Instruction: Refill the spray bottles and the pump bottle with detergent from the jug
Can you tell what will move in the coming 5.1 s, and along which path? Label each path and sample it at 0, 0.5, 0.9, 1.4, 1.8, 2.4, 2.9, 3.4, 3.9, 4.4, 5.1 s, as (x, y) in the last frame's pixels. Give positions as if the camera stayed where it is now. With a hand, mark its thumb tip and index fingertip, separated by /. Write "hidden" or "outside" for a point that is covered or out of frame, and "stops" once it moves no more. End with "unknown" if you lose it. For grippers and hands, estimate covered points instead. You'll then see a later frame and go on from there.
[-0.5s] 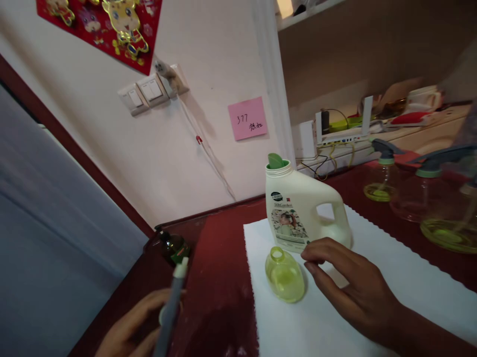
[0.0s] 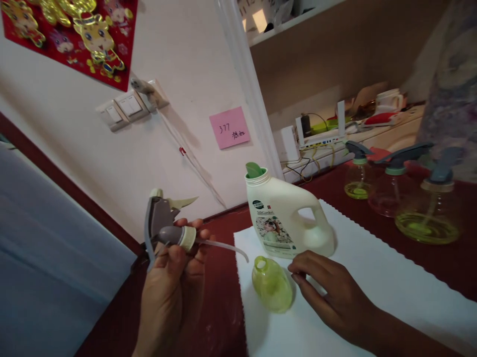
grey trigger spray head with tube: (164, 226) (214, 224) (246, 247) (248, 247) (252, 249) (254, 251) (254, 251) (256, 259) (255, 264) stops
left hand: (179, 239)/(178, 222) (224, 234)/(218, 224) (254, 258)/(251, 247) (259, 259)/(255, 249) (261, 262)/(259, 249) (259, 263)/(259, 249) (262, 265)/(262, 255) (264, 267)/(262, 254) (265, 265)/(267, 257) (271, 262)/(261, 260) (272, 263)/(264, 262)
right hand: (300, 276)/(290, 275) (306, 271)/(293, 269) (304, 272)/(291, 269) (302, 273)/(291, 274) (295, 274)/(284, 270) (285, 281)/(267, 264) (287, 267)/(268, 251) (254, 265)/(250, 264) (258, 260)/(250, 259) stops

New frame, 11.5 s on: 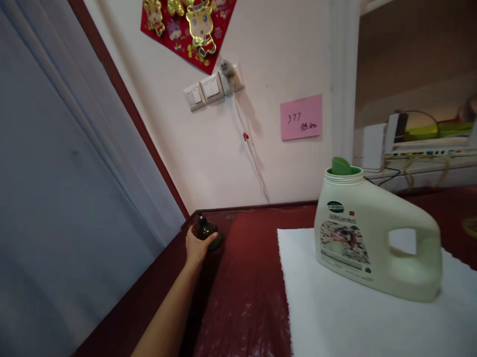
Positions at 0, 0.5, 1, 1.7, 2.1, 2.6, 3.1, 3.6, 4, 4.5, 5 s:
dark green pump bottle body: (207, 234) (207, 232) (283, 265) (334, 306) (332, 303) stops
black pump head with tube: (201, 217) (198, 215) (274, 233) (354, 287) (359, 253) (358, 249) (340, 249) (319, 254) (273, 232) (257, 233) (240, 244)
left hand: (215, 232)/(196, 225) (216, 230)/(198, 224) (305, 295)/(277, 240) (369, 351)/(337, 269) unknown

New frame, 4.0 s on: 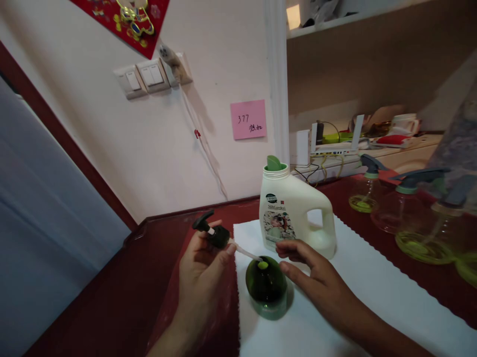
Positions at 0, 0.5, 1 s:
black pump head with tube: (216, 234) (199, 239) (189, 252)
left hand: (236, 240)/(221, 224) (215, 240)/(199, 224) (180, 257)/(192, 247)
right hand: (281, 259)/(276, 248) (282, 270)/(276, 260) (289, 263)/(283, 257)

